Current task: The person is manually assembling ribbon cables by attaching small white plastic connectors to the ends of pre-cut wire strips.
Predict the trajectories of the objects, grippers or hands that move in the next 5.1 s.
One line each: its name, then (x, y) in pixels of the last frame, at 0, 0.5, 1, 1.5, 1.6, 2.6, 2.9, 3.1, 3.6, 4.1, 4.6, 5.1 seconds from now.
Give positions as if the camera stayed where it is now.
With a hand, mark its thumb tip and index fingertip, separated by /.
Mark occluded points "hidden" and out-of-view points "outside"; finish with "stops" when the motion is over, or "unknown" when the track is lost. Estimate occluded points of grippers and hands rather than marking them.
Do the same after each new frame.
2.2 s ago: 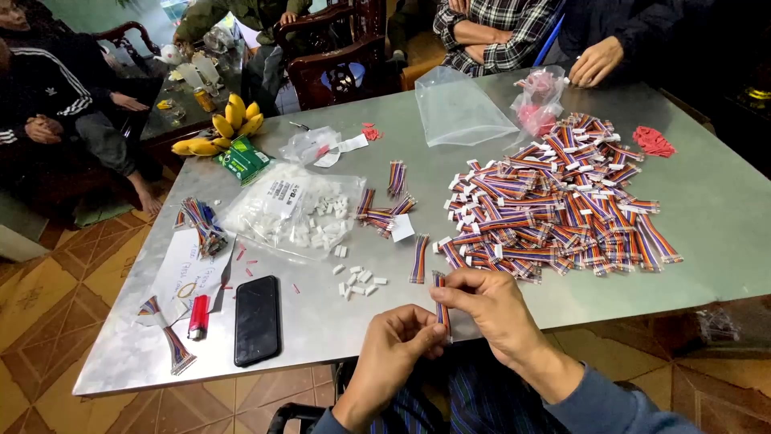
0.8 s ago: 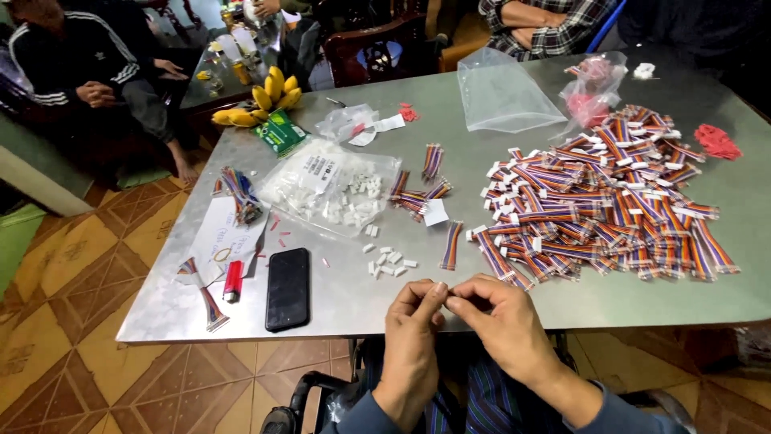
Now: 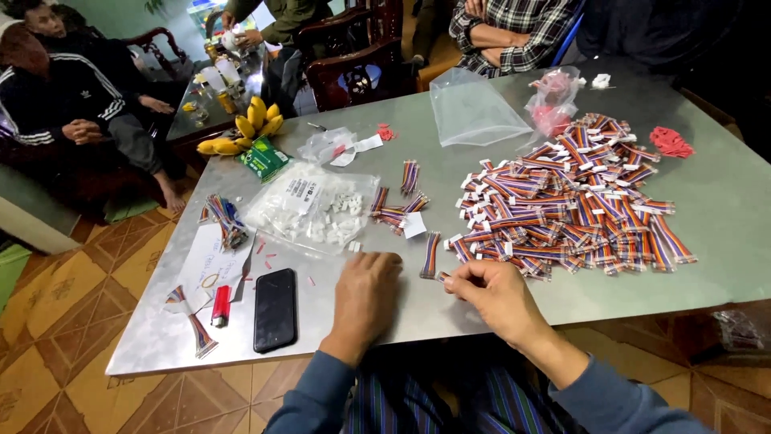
multicolored ribbon cable: (447, 278) (440, 281) (433, 286) (437, 285) (437, 286) (441, 294) (438, 292) stops
left hand: (396, 268)/(398, 265) (422, 281)/(427, 279) (419, 280)/(427, 272) (422, 281)/(430, 274) (422, 281)/(431, 274) (429, 294)/(433, 287) (428, 292)/(432, 284) (426, 290)/(431, 283) (428, 290)/(436, 285) (427, 295)/(431, 282) (426, 292)/(431, 281) (422, 282)/(430, 290)
right hand: (449, 283)/(447, 289) (443, 284)/(442, 294) (432, 288)/(430, 297) (438, 289)/(440, 301) (439, 288)/(442, 303) (440, 297)/(444, 306) (437, 292)/(438, 303) (435, 293)/(436, 302) (433, 291)/(438, 301) (436, 301)/(437, 306) (437, 297)/(432, 300) (430, 295)/(431, 296)

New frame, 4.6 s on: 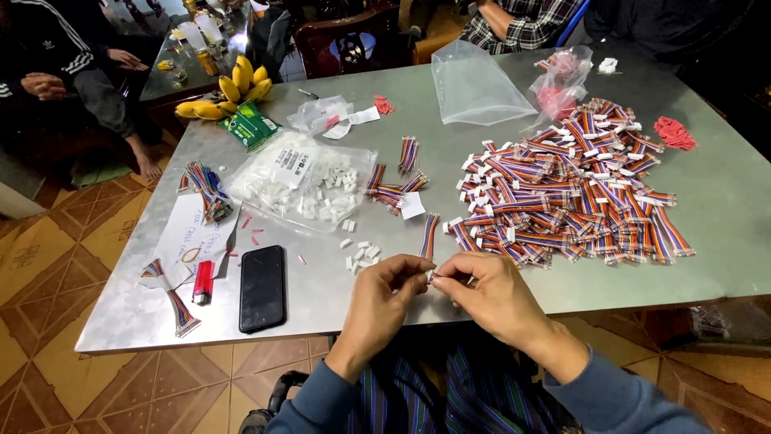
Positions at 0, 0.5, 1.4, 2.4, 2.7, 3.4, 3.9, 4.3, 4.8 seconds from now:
multicolored ribbon cable: (437, 277) (437, 273) (437, 275) (457, 260) (472, 251) (464, 257) (484, 213) (466, 226) (466, 226)
multicolored ribbon cable: (429, 236) (429, 236) (429, 236) (429, 236) (425, 229) (417, 245) (424, 263) (444, 279) (452, 302)
small white plastic connector: (429, 276) (430, 270) (429, 270) (450, 250) (464, 243) (455, 249) (450, 229) (446, 213) (446, 213)
left hand: (427, 276)/(433, 264) (425, 265)/(433, 274) (423, 263)/(423, 285) (432, 260)/(429, 257) (417, 253)/(406, 243) (419, 269)/(417, 272) (426, 284)/(428, 292) (442, 298)/(441, 307) (452, 317)/(449, 325)
right hand: (439, 281)/(433, 284) (432, 279)/(432, 280) (428, 281)/(430, 288) (453, 260)/(454, 279) (474, 256)/(468, 271) (465, 253)/(467, 271) (466, 206)/(469, 206) (434, 288)/(441, 297) (441, 281)/(454, 299)

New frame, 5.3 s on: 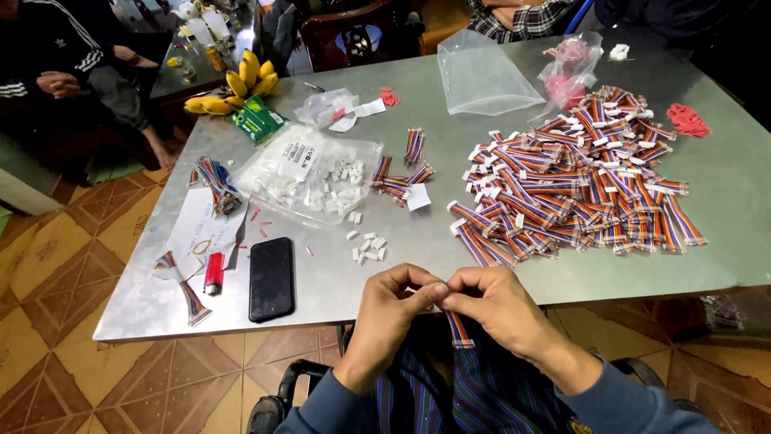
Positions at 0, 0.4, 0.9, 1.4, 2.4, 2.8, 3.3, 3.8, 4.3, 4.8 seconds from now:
multicolored ribbon cable: (457, 321) (440, 281) (460, 259) (453, 259) (445, 260) (445, 261) (445, 261) (447, 267) stops
small white plastic connector: hidden hidden hidden hidden (432, 255) (433, 257) (436, 258) (439, 265) stops
left hand: (445, 285)/(439, 291) (434, 274)/(431, 284) (413, 270)/(388, 253) (390, 247)/(389, 245) (427, 254)/(439, 244) (428, 254)/(439, 245) (431, 255)/(442, 247) (434, 261)/(444, 254) (437, 270)/(444, 260) (436, 271)/(442, 259)
right hand: (437, 296)/(446, 312) (440, 284)/(433, 290) (458, 261)/(456, 267) (453, 262)/(454, 268) (448, 262)/(444, 274) (450, 264)/(444, 273) (448, 264)/(446, 274) (450, 268)/(451, 284) (450, 271)/(454, 285) (448, 275)/(446, 280)

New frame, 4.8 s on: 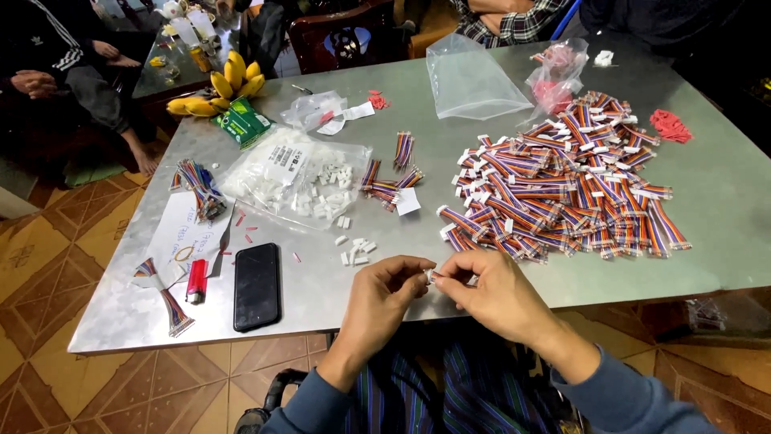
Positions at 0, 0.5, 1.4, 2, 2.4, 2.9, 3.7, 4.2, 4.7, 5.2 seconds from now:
multicolored ribbon cable: (438, 277) (438, 277) (440, 274) (438, 275) (439, 276) (438, 277) (440, 272) (446, 268) (452, 262) (453, 262)
small white plastic connector: (430, 276) (430, 277) (426, 271) (430, 272) (433, 272) (432, 274) (434, 270) (437, 262) (442, 256) (443, 257)
left hand: (426, 279)/(432, 266) (426, 280)/(434, 267) (421, 266)/(429, 256) (427, 267)/(432, 279) (430, 270)/(433, 287) (427, 265)/(428, 283) (428, 265)/(426, 283) (381, 199)/(378, 156) (368, 192)/(370, 194) (373, 201)/(372, 190)
right hand: (438, 283)/(436, 288) (436, 281)/(436, 287) (434, 279)/(436, 288) (435, 277)/(435, 288) (436, 277)/(435, 287) (433, 282)/(437, 292) (433, 276)/(437, 291) (439, 266)/(445, 280) (447, 263)/(450, 277) (446, 267)/(446, 275)

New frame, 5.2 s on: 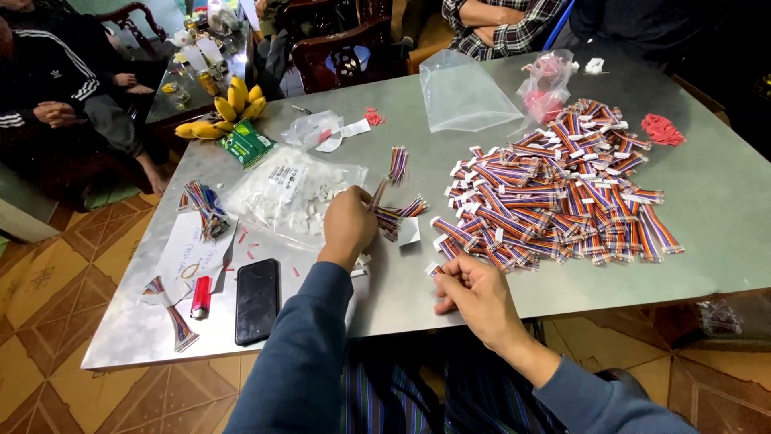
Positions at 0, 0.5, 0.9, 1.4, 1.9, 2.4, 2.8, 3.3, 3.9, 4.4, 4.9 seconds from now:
multicolored ribbon cable: (441, 274) (438, 273) (450, 248) (445, 233) stops
multicolored ribbon cable: (377, 197) (376, 211) (403, 266) (412, 270) (425, 282) (435, 303) (424, 323) (425, 317) (424, 326) (434, 332) (421, 285)
small white plastic connector: (431, 269) (430, 267) (437, 243) (423, 225) stops
left hand: (368, 216)/(367, 206) (383, 234)/(378, 233) (410, 289)/(414, 287) (419, 295)/(405, 269) (428, 308)/(409, 258) (440, 328)/(427, 274) (417, 290)/(419, 297) (414, 286)/(419, 293) (421, 296)/(419, 302) (427, 297)/(416, 307) (403, 286)/(399, 272)
right hand: (435, 279)/(436, 286) (434, 277)/(433, 284) (441, 257)/(439, 258) (411, 291)/(412, 297) (417, 292)/(423, 299) (428, 285)/(441, 296) (418, 302)/(425, 315) (419, 300)/(428, 311) (415, 307)/(424, 320) (424, 312)/(434, 323) (426, 290)/(423, 295)

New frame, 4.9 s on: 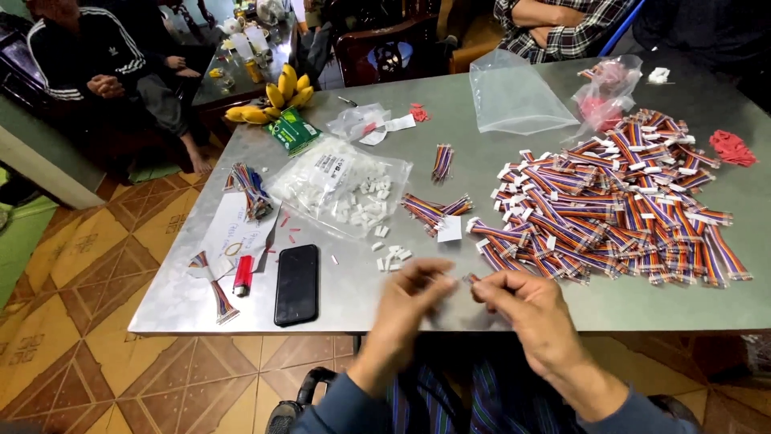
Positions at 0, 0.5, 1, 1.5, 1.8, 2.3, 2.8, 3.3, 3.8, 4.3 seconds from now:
small white plastic connector: hidden hidden (453, 271) (463, 274) (467, 277) (470, 281) (476, 288) (472, 288) (466, 279) (466, 280)
left hand: (455, 282)/(450, 268) (379, 246)/(377, 243) (457, 277)/(456, 264) (460, 274)/(467, 265) (462, 276)/(470, 264) (466, 279)/(479, 269) (471, 285)/(480, 274) (469, 289)/(478, 278) (464, 279)/(473, 270) (463, 281)/(472, 270)
right hand: (477, 289)/(473, 294) (476, 286)/(477, 290) (485, 285)/(487, 290) (482, 285)/(481, 293) (480, 287)/(477, 292) (484, 287)/(480, 296) (488, 291)/(487, 304) (482, 292)/(487, 307) (477, 281)/(478, 293) (475, 285)/(469, 287)

